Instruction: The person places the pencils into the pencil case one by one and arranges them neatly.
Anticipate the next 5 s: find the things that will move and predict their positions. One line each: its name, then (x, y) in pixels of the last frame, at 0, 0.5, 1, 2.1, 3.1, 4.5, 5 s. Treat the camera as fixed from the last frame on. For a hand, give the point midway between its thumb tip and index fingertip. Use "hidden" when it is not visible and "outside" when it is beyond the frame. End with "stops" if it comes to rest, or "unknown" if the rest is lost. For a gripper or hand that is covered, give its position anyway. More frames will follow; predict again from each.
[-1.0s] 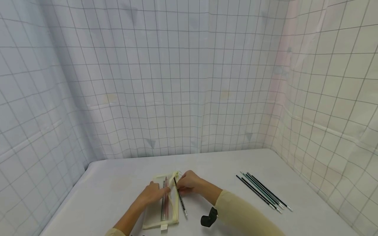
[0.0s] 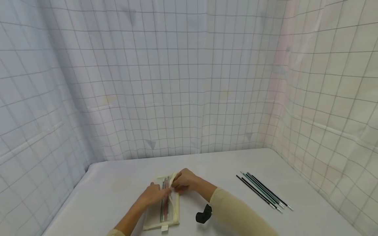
right hand: (166, 186) (173, 181) (184, 176) (214, 171) (236, 169) (254, 180) (254, 176)

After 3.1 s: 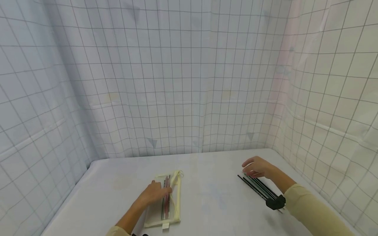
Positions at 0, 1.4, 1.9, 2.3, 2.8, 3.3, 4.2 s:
dark navy pencil: hidden (274, 191) (272, 186) (264, 183) (249, 180) (231, 178) (204, 185)
right hand: (237, 169) (255, 180) (255, 176) (249, 171) (235, 167) (218, 166) (193, 173)

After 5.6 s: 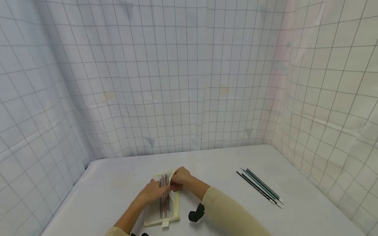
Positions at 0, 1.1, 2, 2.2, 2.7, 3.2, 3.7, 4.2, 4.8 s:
right hand: (164, 182) (181, 174) (206, 166) (213, 165) (223, 164) (237, 166) (249, 173) (252, 176) (248, 171)

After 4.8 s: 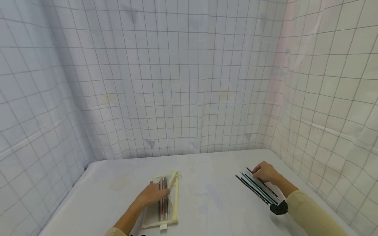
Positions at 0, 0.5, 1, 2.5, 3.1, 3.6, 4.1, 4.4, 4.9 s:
dark green pencil: (263, 184) (252, 178) (240, 179) (207, 189) (187, 196) (172, 198) hidden hidden hidden
right hand: (247, 174) (237, 167) (226, 167) (196, 176) (176, 184) (165, 186) (163, 184) (163, 184) (170, 181)

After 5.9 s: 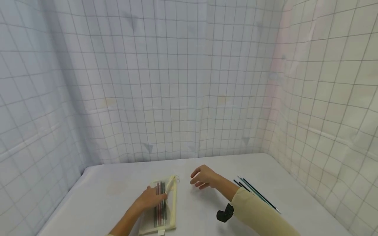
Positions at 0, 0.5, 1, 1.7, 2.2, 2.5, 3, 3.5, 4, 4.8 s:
dark pencil with silver end: (262, 195) (262, 195) (262, 195) (262, 195) (262, 195) (262, 195) (263, 194) (263, 195) (261, 187) (236, 187)
right hand: (185, 180) (199, 176) (211, 175) (231, 176) (242, 179) (246, 183) (246, 185) (247, 185) (243, 178) (221, 175)

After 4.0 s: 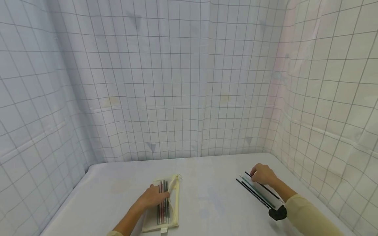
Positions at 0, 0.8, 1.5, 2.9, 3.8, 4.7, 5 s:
dark pencil with silver end: (263, 186) (238, 186) (225, 187) (189, 200) (167, 201) hidden hidden
right hand: (246, 177) (223, 174) (212, 174) (178, 186) (165, 187) (167, 186) (170, 185)

